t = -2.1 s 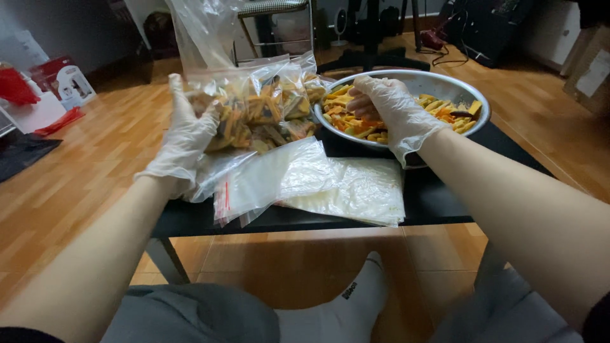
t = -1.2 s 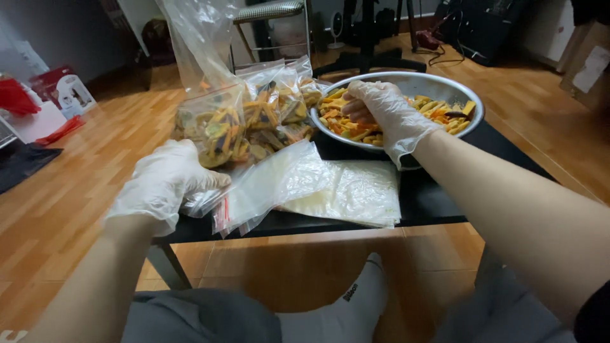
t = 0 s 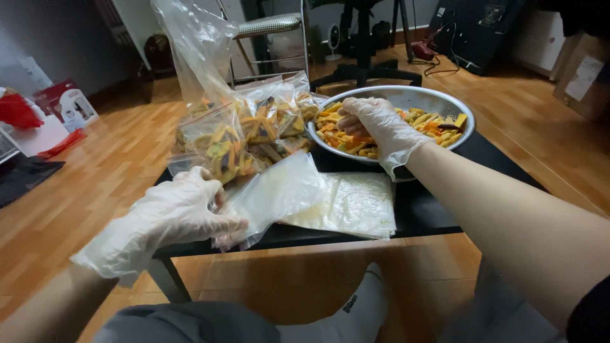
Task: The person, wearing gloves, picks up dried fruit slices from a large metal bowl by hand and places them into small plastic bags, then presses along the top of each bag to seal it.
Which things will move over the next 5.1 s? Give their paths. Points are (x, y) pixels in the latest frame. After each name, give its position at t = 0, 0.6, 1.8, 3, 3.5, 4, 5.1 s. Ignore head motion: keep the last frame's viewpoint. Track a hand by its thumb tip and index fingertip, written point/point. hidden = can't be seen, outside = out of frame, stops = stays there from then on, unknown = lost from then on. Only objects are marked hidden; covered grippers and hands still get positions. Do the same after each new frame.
clear zip bag with red seal: (270, 195) (230, 181) (332, 110) (328, 99) (338, 103) (275, 75) (314, 112)
left hand: (243, 227)/(221, 213) (224, 193)/(230, 190) (309, 123)/(302, 107) (304, 105)/(293, 95) (314, 123)/(320, 124) (281, 68)/(283, 85) (349, 112)/(343, 106)
right hand: (341, 104)/(337, 111) (341, 105)/(337, 112) (347, 103)/(352, 104) (350, 94)/(349, 103) (348, 95)/(347, 102) (345, 97)/(347, 104) (339, 100)/(344, 104)

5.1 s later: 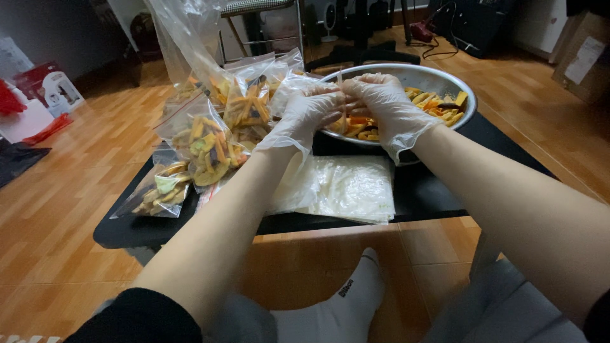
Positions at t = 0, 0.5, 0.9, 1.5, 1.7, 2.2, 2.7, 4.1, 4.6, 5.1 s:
clear zip bag with red seal: (310, 95) (309, 95) (310, 95) (307, 89) (307, 89) (300, 93) (333, 106) (332, 109) (318, 130) (325, 128)
left hand: (347, 95)/(340, 89) (350, 99)/(341, 99) (347, 97)/(341, 103) (344, 96)/(340, 100) (349, 94)/(339, 103) (338, 90)/(337, 95) (338, 96)/(324, 101) (329, 125)/(329, 104) (322, 147)/(321, 125) (336, 152)/(319, 136)
right hand: (336, 81)/(342, 85) (335, 86)/(341, 89) (336, 87)/(342, 92) (335, 87)/(343, 92) (334, 84)/(342, 92) (336, 87)/(344, 92) (359, 81)/(356, 87) (352, 39)/(288, 86) (358, 61)/(326, 114) (359, 68)/(347, 102)

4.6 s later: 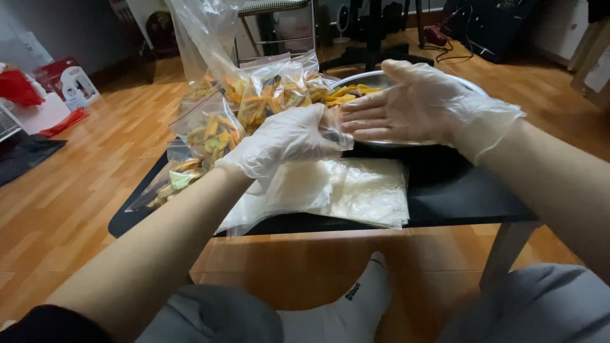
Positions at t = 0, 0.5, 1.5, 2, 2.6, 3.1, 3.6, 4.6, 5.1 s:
clear zip bag with red seal: (334, 131) (341, 130) (339, 125) (344, 119) (350, 109) (350, 107) (347, 107) (345, 119) (347, 115)
handful of dried fruit slices: hidden hidden (418, 111) (421, 69) (375, 87) (363, 99) (351, 102) hidden hidden
handful of dried fruit with purple slice: hidden hidden hidden hidden hidden hidden hidden (382, 116) (400, 108)
left hand: (337, 148)/(337, 126) (352, 154)/(335, 137) (333, 126)/(321, 123) (339, 111)/(324, 116) (375, 128)/(352, 102) (384, 124)/(346, 112) (371, 123)/(331, 100) (379, 125)/(339, 108) (372, 128)/(342, 110)
right hand: (378, 63)/(342, 115) (378, 70)/(364, 104) (404, 139)/(402, 107) (402, 89)/(396, 77) (351, 87)/(351, 91) (360, 72)/(356, 88) (373, 71)/(357, 97) (365, 139)/(366, 98) (393, 129)/(382, 105)

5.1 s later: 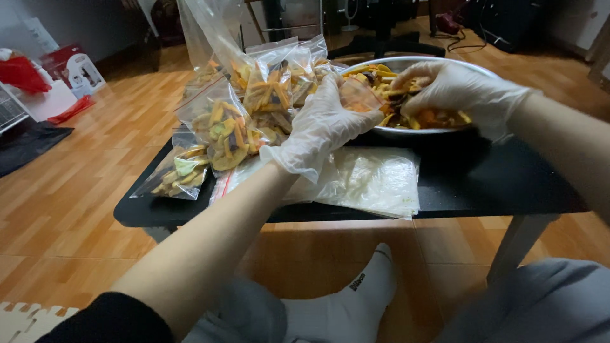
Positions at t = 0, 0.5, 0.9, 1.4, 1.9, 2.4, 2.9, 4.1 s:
clear zip bag with red seal: (356, 99) (368, 94) (369, 93) (372, 95) (342, 117) (348, 104) (345, 130) (358, 136)
handful of dried fruit with purple slice: (412, 93) (392, 77) (378, 70) hidden hidden hidden hidden hidden
left hand: (382, 113)/(351, 95) (400, 104)/(348, 70) (394, 108)/(351, 74) (392, 108)/(359, 84) (380, 109)/(370, 99) (359, 129)/(333, 83) (355, 82)/(349, 105) (338, 92)/(340, 91)
right hand: (403, 115)/(392, 90) (403, 102)/(371, 86) (379, 95)/(357, 74) (376, 77)/(367, 87) (377, 53)/(362, 94) (375, 76)/(363, 80) (386, 83)/(369, 84) (369, 113)/(381, 98)

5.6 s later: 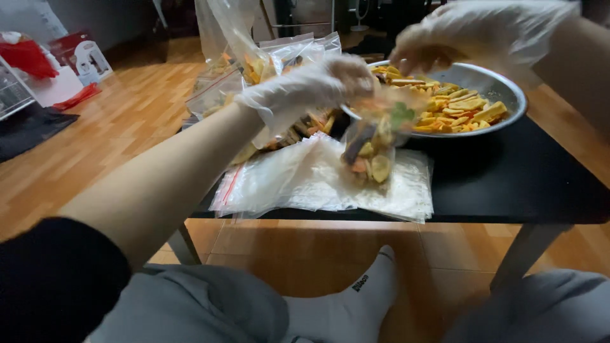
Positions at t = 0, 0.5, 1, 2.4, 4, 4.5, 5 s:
clear zip bag with red seal: (374, 138) (367, 120) (369, 123) (367, 111) (371, 116) (362, 120) (364, 118)
left hand: (377, 96)/(373, 98) (364, 69)/(361, 74) (374, 65)/(372, 71) (351, 123)/(361, 111) (372, 126)/(374, 104) (354, 93)/(371, 103) (355, 112)/(363, 111)
right hand: (394, 55)/(398, 71) (425, 107)/(421, 104) (377, 75)/(383, 80) (398, 121)/(390, 115) (385, 15)/(394, 41) (371, 66)/(375, 87) (404, 83)/(394, 75)

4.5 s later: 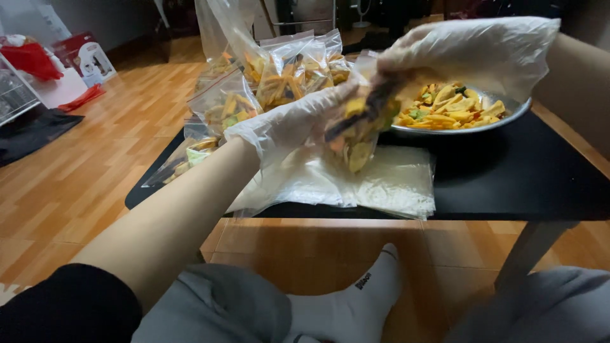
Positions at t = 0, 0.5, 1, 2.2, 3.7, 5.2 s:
clear zip bag with red seal: (364, 119) (366, 117) (364, 119) (365, 134) (367, 128) (364, 122)
left hand: (356, 92)/(373, 101) (358, 111)/(365, 110) (360, 109)/(363, 107) (367, 68)/(366, 73) (352, 71)/(367, 80) (353, 61)/(342, 63)
right hand: (373, 64)/(376, 86) (406, 81)/(396, 73) (415, 120)/(403, 94) (382, 91)/(381, 89) (402, 22)/(386, 84) (375, 64)/(378, 68)

